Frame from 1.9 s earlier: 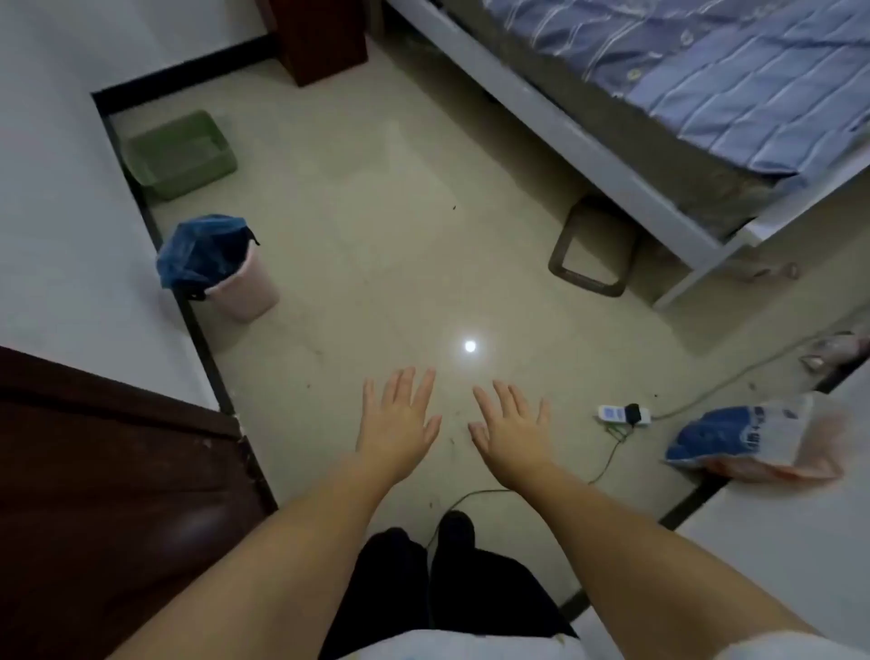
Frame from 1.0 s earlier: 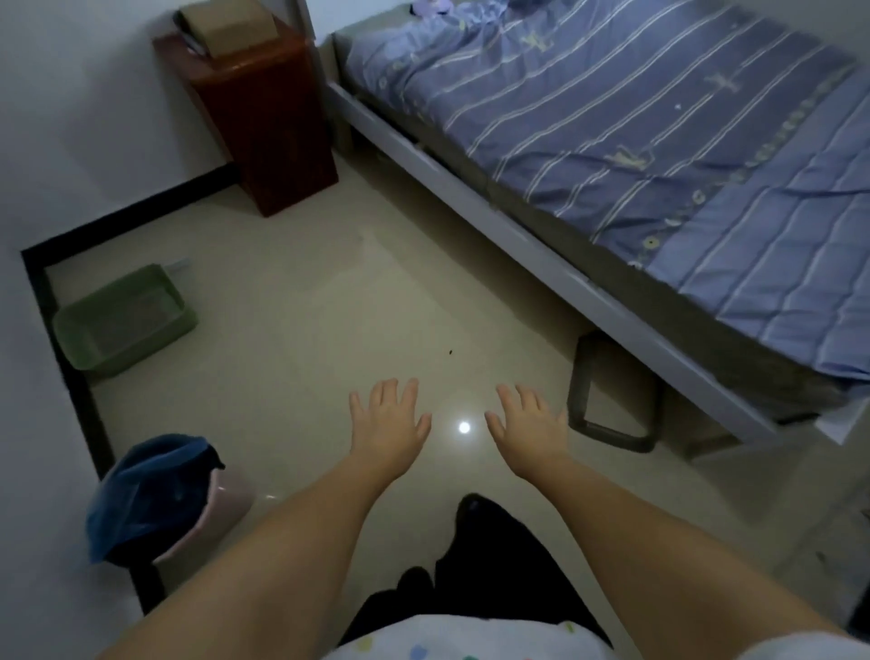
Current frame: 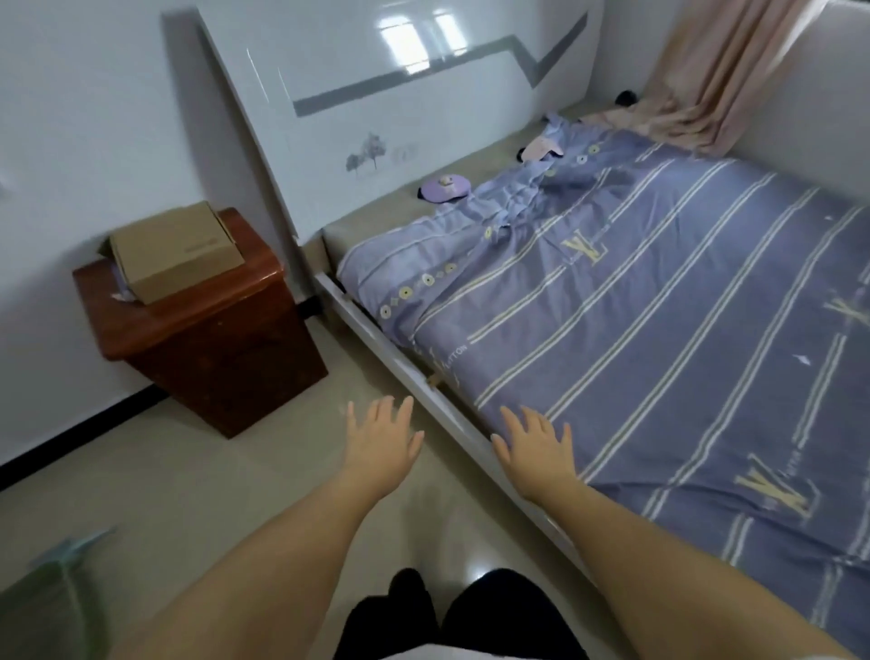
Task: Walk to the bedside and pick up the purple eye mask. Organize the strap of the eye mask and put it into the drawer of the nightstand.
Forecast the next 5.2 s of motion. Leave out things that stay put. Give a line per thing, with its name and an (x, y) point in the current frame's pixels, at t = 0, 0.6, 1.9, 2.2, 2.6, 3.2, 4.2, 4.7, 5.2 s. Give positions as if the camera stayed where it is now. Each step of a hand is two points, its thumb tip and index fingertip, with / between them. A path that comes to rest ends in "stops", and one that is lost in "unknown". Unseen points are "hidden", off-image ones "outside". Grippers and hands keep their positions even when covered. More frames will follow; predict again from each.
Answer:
purple eye mask: (444, 188) (444, 188) (433, 179) (440, 153) (424, 127) (293, 148) (343, 103) (352, 170) (353, 210)
left hand: (419, 431)/(406, 396) (429, 240)/(421, 230) (429, 184)/(432, 185) (433, 152)/(436, 160) (419, 122)/(411, 102) (258, 110)/(299, 130) (339, 185)/(360, 198) (340, 174)/(358, 130) (335, 199)/(354, 192)
right hand: (497, 433)/(504, 405) (477, 238)/(483, 232) (450, 226)/(456, 224) (464, 149)/(458, 151) (437, 112)/(433, 106) (309, 135)/(304, 138) (372, 102)/(370, 98) (348, 178)/(343, 189) (312, 191)/(302, 197)

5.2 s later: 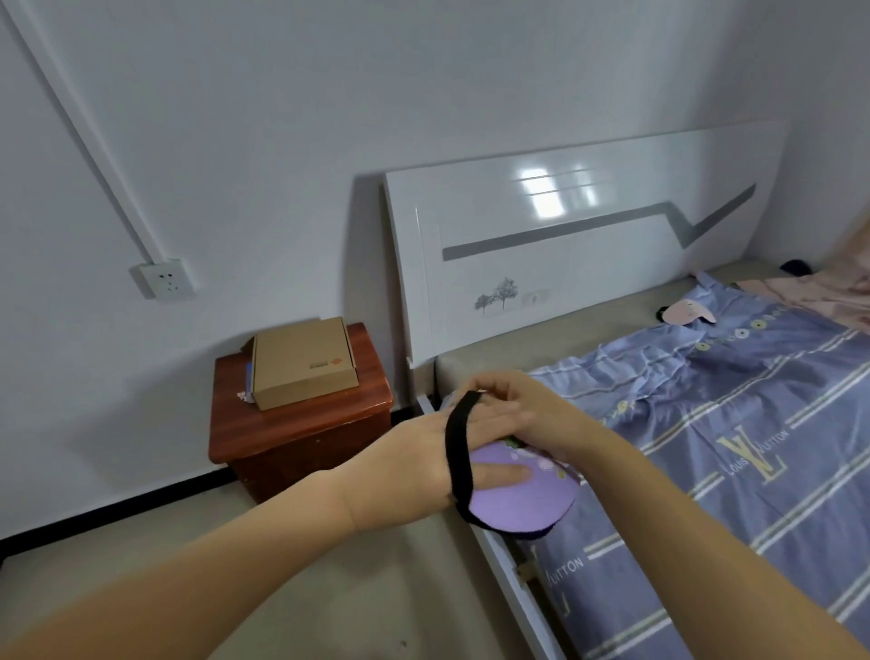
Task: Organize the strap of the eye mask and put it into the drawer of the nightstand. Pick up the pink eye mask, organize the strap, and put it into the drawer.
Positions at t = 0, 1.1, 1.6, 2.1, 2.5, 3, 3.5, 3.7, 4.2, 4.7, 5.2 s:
purple eye mask: (519, 493) (359, 476) (370, 448) (386, 447) (396, 494) (318, 487) (282, 488) stops
wooden nightstand drawer: (310, 450) (310, 450) (317, 451) (320, 453) (326, 479) (340, 478) stops
left hand: (497, 469)/(522, 462) (251, 502)/(260, 501) (250, 471)/(246, 464) (237, 483)/(237, 480) (238, 532)/(237, 518) (258, 494)/(252, 486) (262, 493)/(263, 501) (264, 494)/(259, 499) (350, 378)/(353, 376) (527, 339)/(525, 336) (613, 344)/(612, 343)
right hand: (462, 421)/(449, 424) (356, 453)/(361, 467) (374, 432)/(388, 424) (391, 431)/(393, 432) (402, 478)/(405, 475) (327, 478)/(319, 477) (299, 470)/(301, 472) (310, 469)/(317, 460) (403, 375)/(413, 373) (592, 350)/(600, 352) (640, 361)/(647, 361)

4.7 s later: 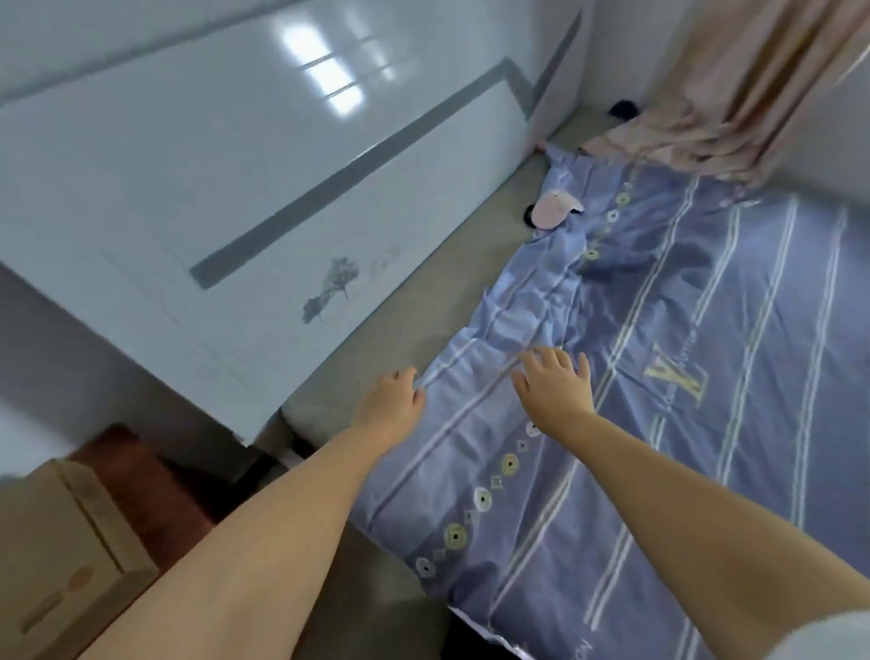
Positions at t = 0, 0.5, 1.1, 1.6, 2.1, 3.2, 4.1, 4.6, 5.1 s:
pink eye mask: (553, 208) (553, 208) (556, 207) (538, 217) (532, 294) hidden hidden hidden hidden
left hand: (419, 387)/(411, 373) (511, 301)/(507, 295) (547, 220)/(525, 213) (527, 232)/(532, 229) (522, 312)/(528, 293) unknown
right hand: (519, 368)/(523, 356) (545, 308)/(548, 301) (535, 307)/(540, 298) (534, 305)/(541, 295) (559, 284)/(549, 288) unknown

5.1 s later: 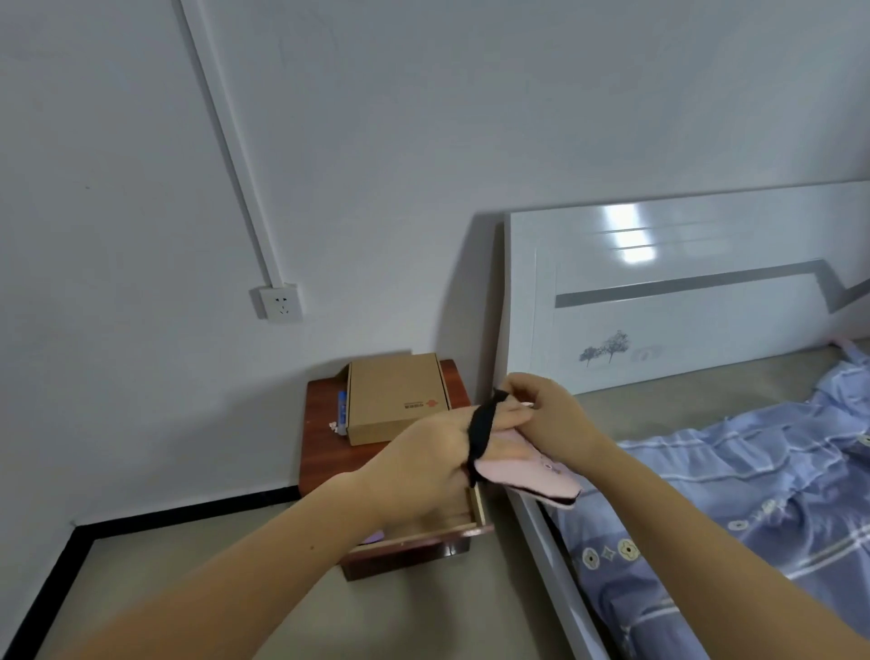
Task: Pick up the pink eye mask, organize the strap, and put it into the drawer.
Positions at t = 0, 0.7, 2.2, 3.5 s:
pink eye mask: (523, 467) (500, 462) (469, 410) (420, 511)
left hand: (496, 461)/(528, 417) (463, 458)/(502, 440) (455, 402)/(462, 400) (397, 513)/(399, 519)
right hand: (501, 401)/(503, 416) (485, 408)/(462, 420) (484, 396)/(483, 403) (437, 506)/(438, 510)

